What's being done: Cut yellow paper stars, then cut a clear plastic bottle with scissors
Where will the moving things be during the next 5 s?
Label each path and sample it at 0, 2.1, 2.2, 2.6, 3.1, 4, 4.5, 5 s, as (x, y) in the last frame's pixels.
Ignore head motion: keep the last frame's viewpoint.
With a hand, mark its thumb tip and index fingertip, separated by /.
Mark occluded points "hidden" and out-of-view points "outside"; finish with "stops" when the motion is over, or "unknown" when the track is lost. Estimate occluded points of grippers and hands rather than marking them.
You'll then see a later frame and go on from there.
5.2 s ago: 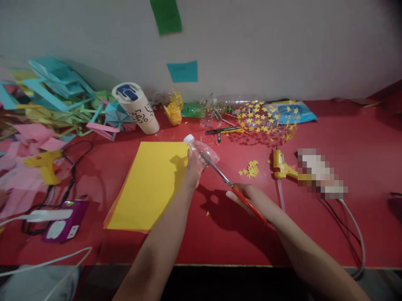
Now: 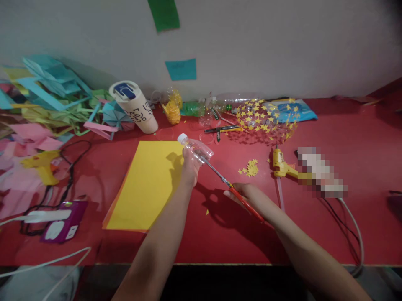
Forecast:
clear plastic bottle top with white cap: (196, 150) (213, 156) (213, 156) (215, 157) (212, 157) (195, 150) (189, 151) (192, 150)
left hand: (184, 145)/(193, 141) (205, 156)/(198, 146) (205, 156)/(199, 146) (208, 156)/(205, 145) (206, 154)/(203, 146) (184, 146)/(194, 144) (178, 146)/(189, 145) (183, 144)/(192, 145)

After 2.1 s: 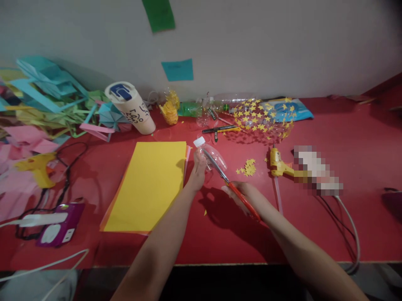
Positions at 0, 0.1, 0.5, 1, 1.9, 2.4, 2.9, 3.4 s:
clear plastic bottle top with white cap: (210, 156) (211, 156) (212, 157) (210, 157) (193, 151) (186, 152) (190, 151) (191, 151)
left hand: (202, 156)/(196, 147) (202, 156)/(196, 147) (205, 156)/(202, 145) (203, 154)/(200, 146) (181, 147)/(192, 145) (175, 147)/(186, 146) (180, 145)/(189, 146) (183, 146)/(191, 146)

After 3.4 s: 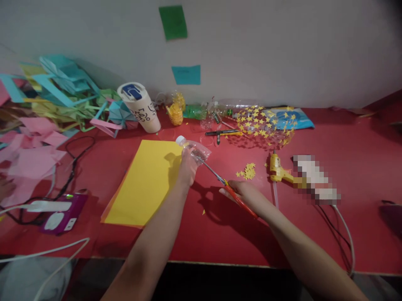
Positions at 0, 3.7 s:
clear plastic bottle top with white cap: (193, 151) (208, 156)
left hand: (186, 145)/(194, 146) (198, 151)/(199, 147)

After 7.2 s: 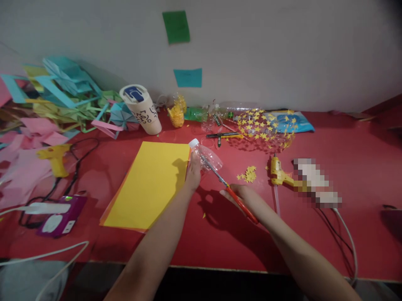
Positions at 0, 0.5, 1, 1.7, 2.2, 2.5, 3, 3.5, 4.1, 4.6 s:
clear plastic bottle top with white cap: (205, 156) (210, 160) (210, 160) (211, 160) (202, 155) (191, 153) (195, 154) (197, 154) (202, 155) (201, 155)
left hand: (194, 154)/(198, 150) (201, 158)/(198, 150) (204, 158)/(202, 150) (206, 159)/(205, 151) (186, 150)/(198, 145) (182, 148)/(192, 148) (188, 148)/(195, 151) (185, 148)/(197, 150) (187, 150)/(199, 151) (188, 150)/(200, 151)

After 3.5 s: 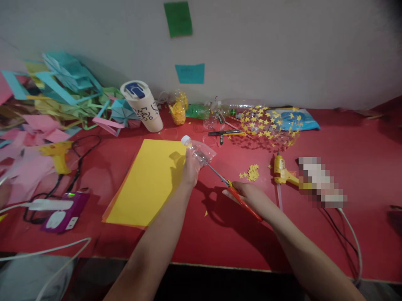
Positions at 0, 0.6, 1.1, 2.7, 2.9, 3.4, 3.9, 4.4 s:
clear plastic bottle top with white cap: (199, 151) (204, 153) (203, 153) hidden (214, 158) (214, 157) (204, 154) (194, 151)

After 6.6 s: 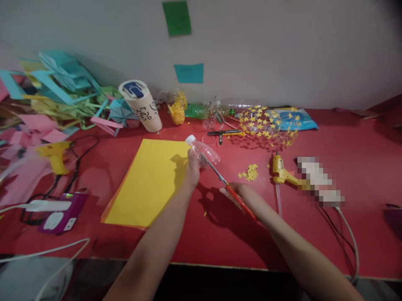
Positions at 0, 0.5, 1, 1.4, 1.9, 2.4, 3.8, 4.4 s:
clear plastic bottle top with white cap: (203, 152) (207, 154) (207, 154) (212, 158) (211, 158) (200, 151) stops
left hand: (190, 148)/(199, 147) (196, 150)/(201, 148) (198, 152)/(200, 149) (205, 154)/(210, 156) (206, 153)/(209, 154) (188, 148)/(199, 146) stops

